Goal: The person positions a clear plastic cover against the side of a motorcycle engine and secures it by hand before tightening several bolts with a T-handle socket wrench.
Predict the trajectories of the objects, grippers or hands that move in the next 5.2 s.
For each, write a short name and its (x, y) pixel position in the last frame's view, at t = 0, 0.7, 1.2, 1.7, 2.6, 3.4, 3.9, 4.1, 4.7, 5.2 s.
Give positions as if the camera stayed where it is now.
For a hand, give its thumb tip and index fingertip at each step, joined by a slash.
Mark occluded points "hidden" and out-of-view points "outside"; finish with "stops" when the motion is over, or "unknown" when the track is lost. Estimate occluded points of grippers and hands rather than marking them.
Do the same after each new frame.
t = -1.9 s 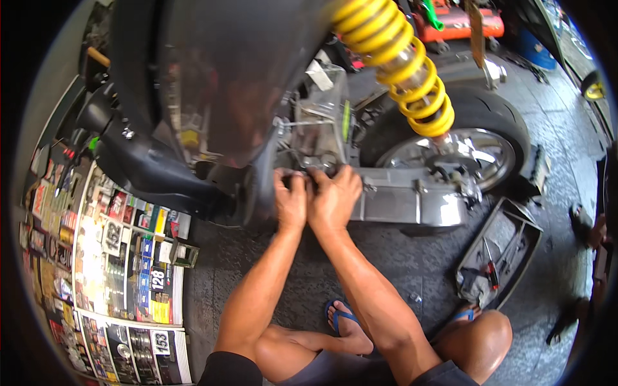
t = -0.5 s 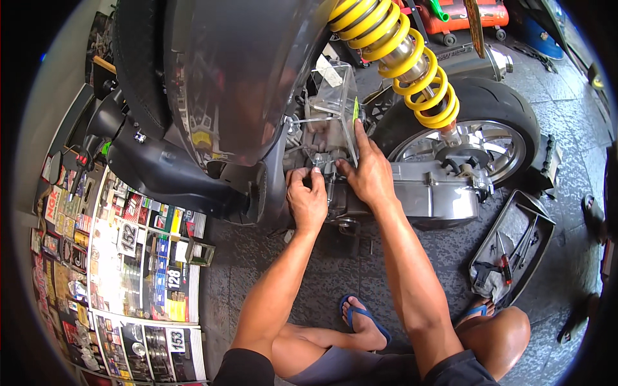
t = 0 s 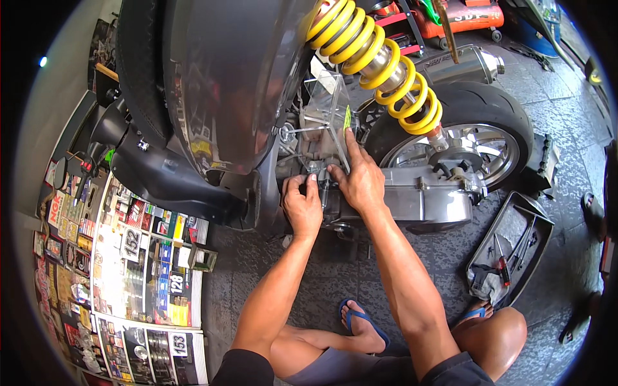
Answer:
left hand: (312, 173)/(305, 177) (314, 171)/(308, 177) (307, 171)/(304, 179) (310, 173)/(306, 178) (296, 169)/(292, 176) (297, 180)/(299, 180) (306, 173)/(301, 178) stops

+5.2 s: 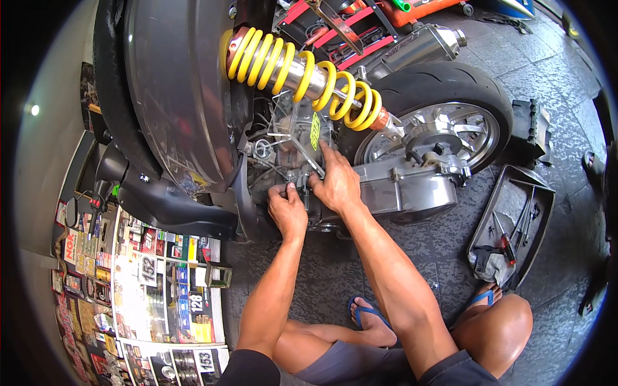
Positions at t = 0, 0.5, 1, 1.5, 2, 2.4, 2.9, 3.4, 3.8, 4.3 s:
red-handled screwdriver: (505, 243) (505, 243) (505, 243) (505, 243) (505, 243) (505, 243) (505, 243) (494, 240) (500, 214) hidden
grey and black rag: (489, 263) (489, 263) (489, 263) (489, 263) (489, 263) (489, 263) (489, 263) (489, 263) (479, 264) (482, 221)
left hand: (292, 182)/(288, 187) (293, 180)/(294, 185) (292, 180)/(293, 187) (292, 180)/(289, 187) (295, 180)/(294, 187) (289, 179)/(282, 184) (328, 232)/(319, 213) (343, 255)/(339, 231) (346, 259)/(342, 234) (347, 262)/(343, 238)
right hand: (316, 173)/(327, 139) (314, 172)/(326, 140) (317, 172)/(326, 144) (316, 172)/(326, 145) (320, 172)/(331, 145) (380, 193)/(381, 173) (518, 237)/(521, 242) (494, 235)/(507, 238) (486, 247)/(506, 246) (508, 219)/(515, 222)

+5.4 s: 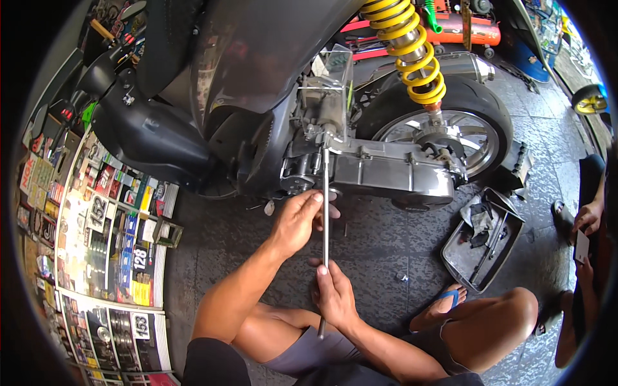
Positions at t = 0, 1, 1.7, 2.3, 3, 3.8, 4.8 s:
T-handle socket wrench: (325, 236) (296, 212) (295, 203) (297, 198) (293, 202) (293, 200) (295, 206)
left hand: (321, 192)/(334, 195) (303, 179)/(311, 180) (299, 177)/(308, 178) (245, 247)/(253, 248) (282, 277)/(274, 273) (271, 282)/(298, 285) (286, 275)/(275, 270)
right hand: (321, 264)/(310, 263) (294, 231)/(277, 239) (287, 230)/(273, 240) (281, 228)/(277, 240) (271, 250)/(276, 262) (272, 243)/(279, 258) (276, 237)/(281, 253)

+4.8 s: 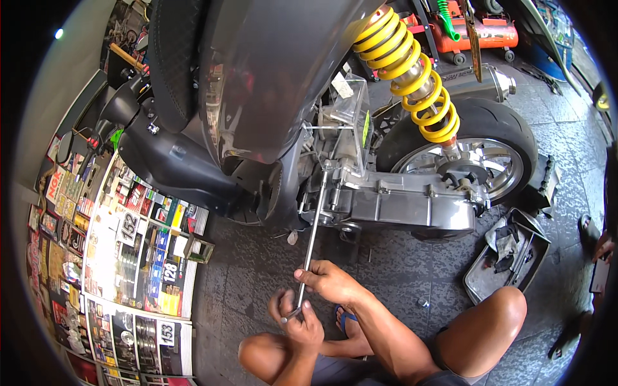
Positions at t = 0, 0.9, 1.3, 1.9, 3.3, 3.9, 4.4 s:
T-handle socket wrench: (312, 241) (325, 250) (325, 243) (322, 248) (316, 241) (316, 238) (316, 236)
left hand: (304, 302)/(293, 298) (316, 286)/(339, 291) (323, 290)/(310, 281) (325, 291)/(309, 280) (311, 299)/(295, 290) (311, 306)/(301, 298) (306, 297)/(293, 287)
right hand: (295, 268)/(300, 281) (321, 254)/(318, 261) (323, 246)/(321, 252) (316, 258)/(318, 264) (302, 272)/(306, 284) (301, 272)/(305, 284) (299, 280)/(300, 287)

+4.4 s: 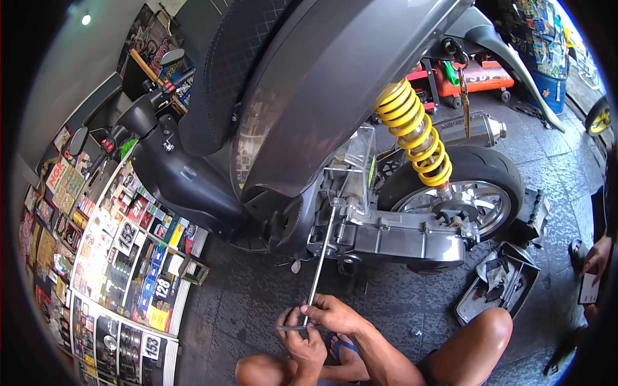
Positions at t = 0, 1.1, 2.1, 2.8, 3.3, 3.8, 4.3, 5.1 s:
T-handle socket wrench: (320, 266) (314, 268) (311, 265) (311, 266) (309, 263) (309, 266) (306, 266) (317, 266)
left hand: (307, 321)/(296, 311) (292, 328)/(320, 336) (300, 320)/(293, 310) (302, 315)/(292, 307) (275, 312)/(309, 315) (302, 326)/(286, 315) (302, 322)/(298, 313) (295, 317)/(309, 308)
right hand: (301, 305)/(302, 312) (299, 298)/(305, 310) (294, 294)/(306, 308) (292, 298)/(296, 307) (290, 296)/(296, 307) (292, 291)/(296, 300) (294, 292)/(297, 301) (302, 292)/(304, 300)

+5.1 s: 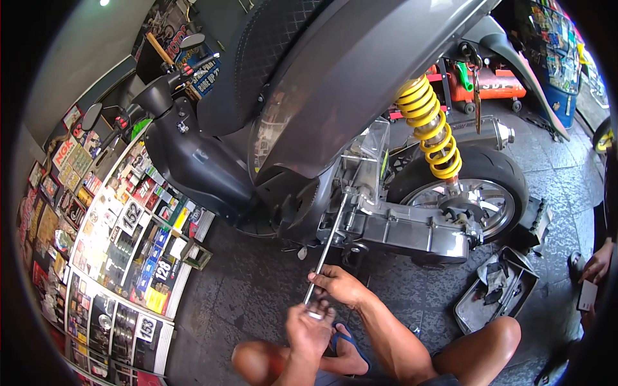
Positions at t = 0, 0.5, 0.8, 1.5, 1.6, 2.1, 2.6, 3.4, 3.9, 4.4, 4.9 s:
left hand: (300, 300)/(314, 293) (298, 304)/(329, 312) (317, 302)/(303, 289) (314, 298)/(308, 291) (313, 299)/(308, 285) (322, 304)/(312, 295) (302, 304)/(319, 311) (316, 292)/(319, 297) (274, 306)/(292, 304) (318, 299)/(305, 299) (298, 311)/(313, 299)
right hand: (309, 276)/(310, 284) (308, 269)/(310, 280) (313, 269)/(315, 279) (315, 266)/(316, 277) (317, 264)/(317, 274) (310, 262)/(309, 273) (311, 259)/(307, 268) (308, 259)/(303, 265) (309, 258)/(304, 267) (317, 253)/(307, 259) (302, 269)/(307, 285)

